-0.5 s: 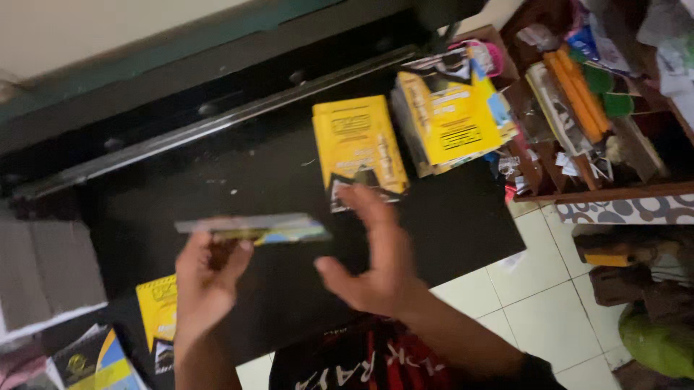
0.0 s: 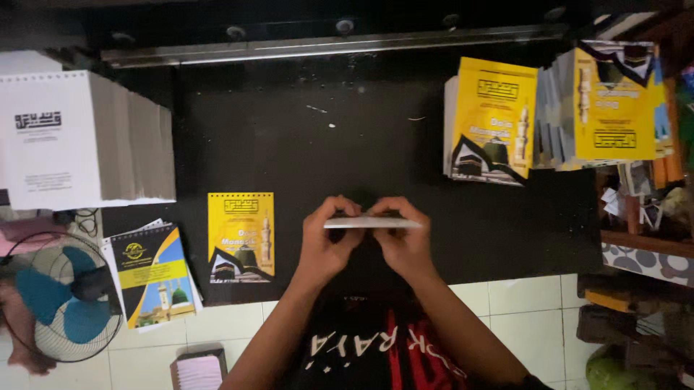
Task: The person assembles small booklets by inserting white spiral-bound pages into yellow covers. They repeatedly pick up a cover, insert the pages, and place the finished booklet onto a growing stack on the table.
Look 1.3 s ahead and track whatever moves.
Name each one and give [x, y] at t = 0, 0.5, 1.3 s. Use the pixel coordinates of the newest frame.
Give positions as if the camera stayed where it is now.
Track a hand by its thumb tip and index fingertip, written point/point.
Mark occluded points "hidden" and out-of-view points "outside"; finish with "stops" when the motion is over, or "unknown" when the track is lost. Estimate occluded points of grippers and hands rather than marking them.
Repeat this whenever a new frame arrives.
booklet with black, blue and yellow cover and white reverse: [372, 223] [371, 193] [236, 219]
left hand: [365, 227]/[353, 218] [355, 240]/[297, 175] [164, 228]/[206, 150]
right hand: [373, 225]/[373, 210] [370, 219]/[375, 215] [293, 240]/[300, 201]

